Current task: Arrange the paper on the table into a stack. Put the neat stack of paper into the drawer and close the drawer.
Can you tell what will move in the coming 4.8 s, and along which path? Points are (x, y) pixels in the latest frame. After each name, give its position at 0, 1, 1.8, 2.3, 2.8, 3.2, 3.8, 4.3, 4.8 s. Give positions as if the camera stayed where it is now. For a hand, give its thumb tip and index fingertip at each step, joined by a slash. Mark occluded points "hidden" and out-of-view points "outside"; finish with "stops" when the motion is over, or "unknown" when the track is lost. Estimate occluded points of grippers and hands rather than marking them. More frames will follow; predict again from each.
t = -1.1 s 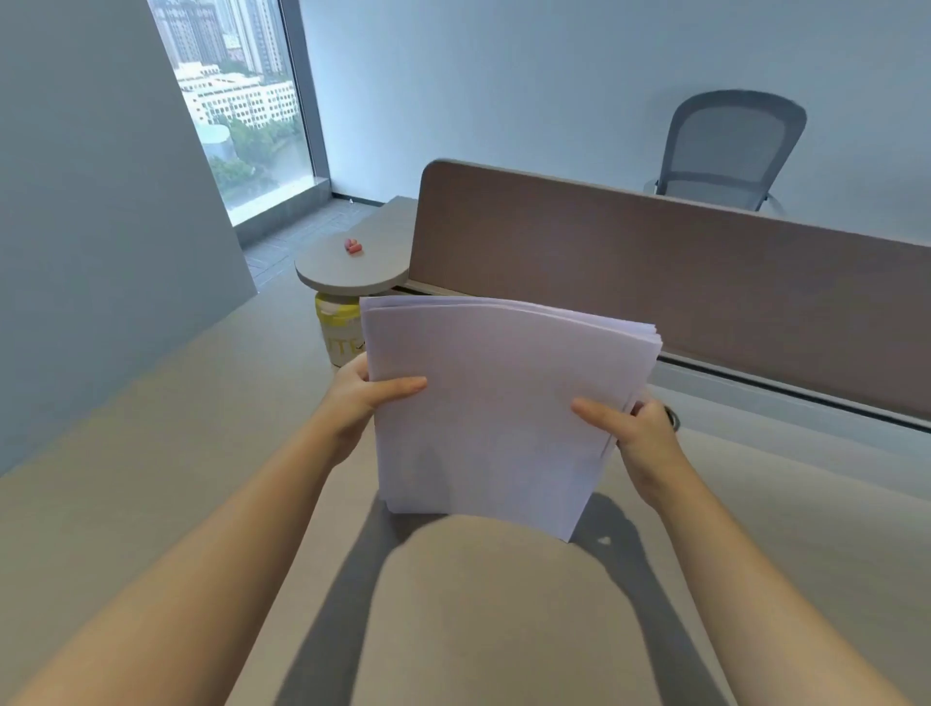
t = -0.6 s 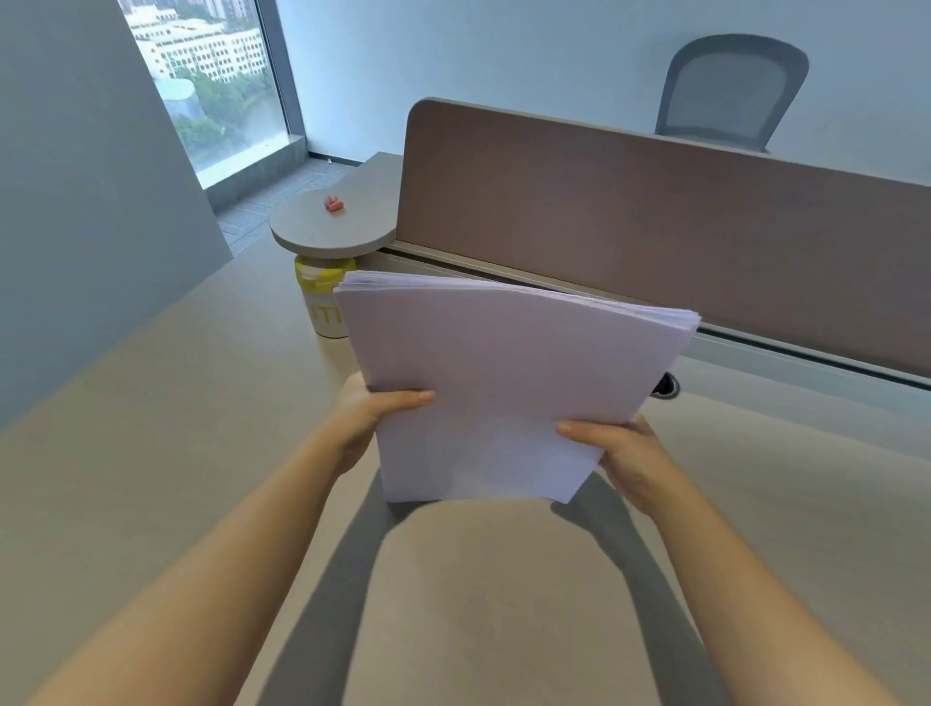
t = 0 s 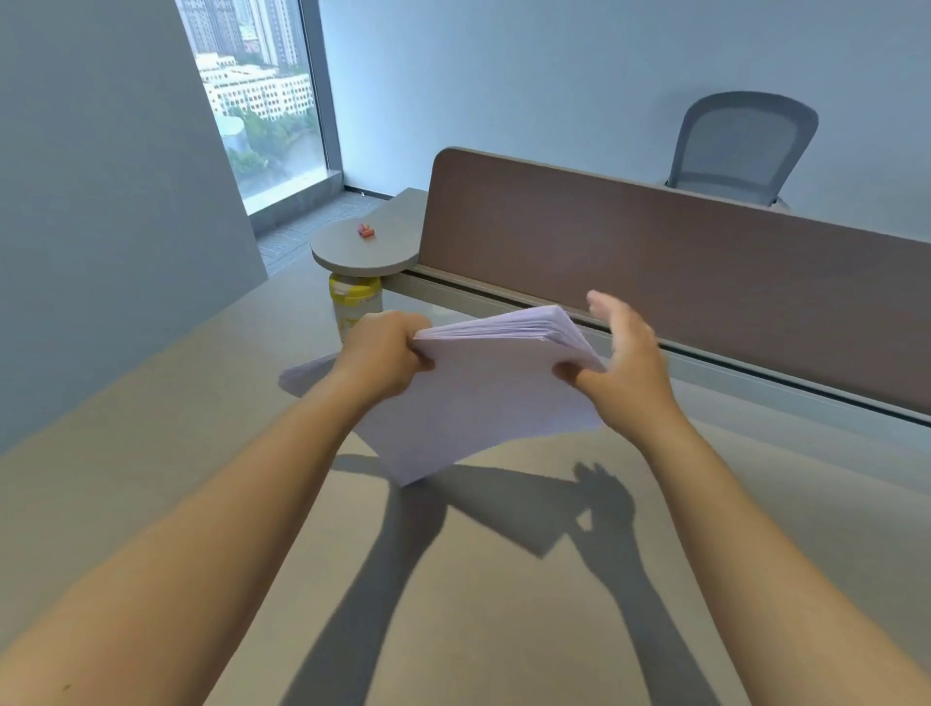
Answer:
stack of white paper: (463, 393) (447, 498) (389, 493) (17, 631) outside outside outside outside outside
left hand: (431, 346)/(434, 340) (336, 524)/(321, 487) (254, 554)/(252, 524) outside outside outside outside outside outside
right hand: (561, 359)/(576, 300) (551, 502)/(549, 485) (499, 478)/(487, 456) (190, 534)/(160, 533) (29, 597)/(69, 550) (37, 599)/(56, 552) (38, 599)/(49, 550) (47, 606)/(51, 561) (60, 619)/(63, 574)

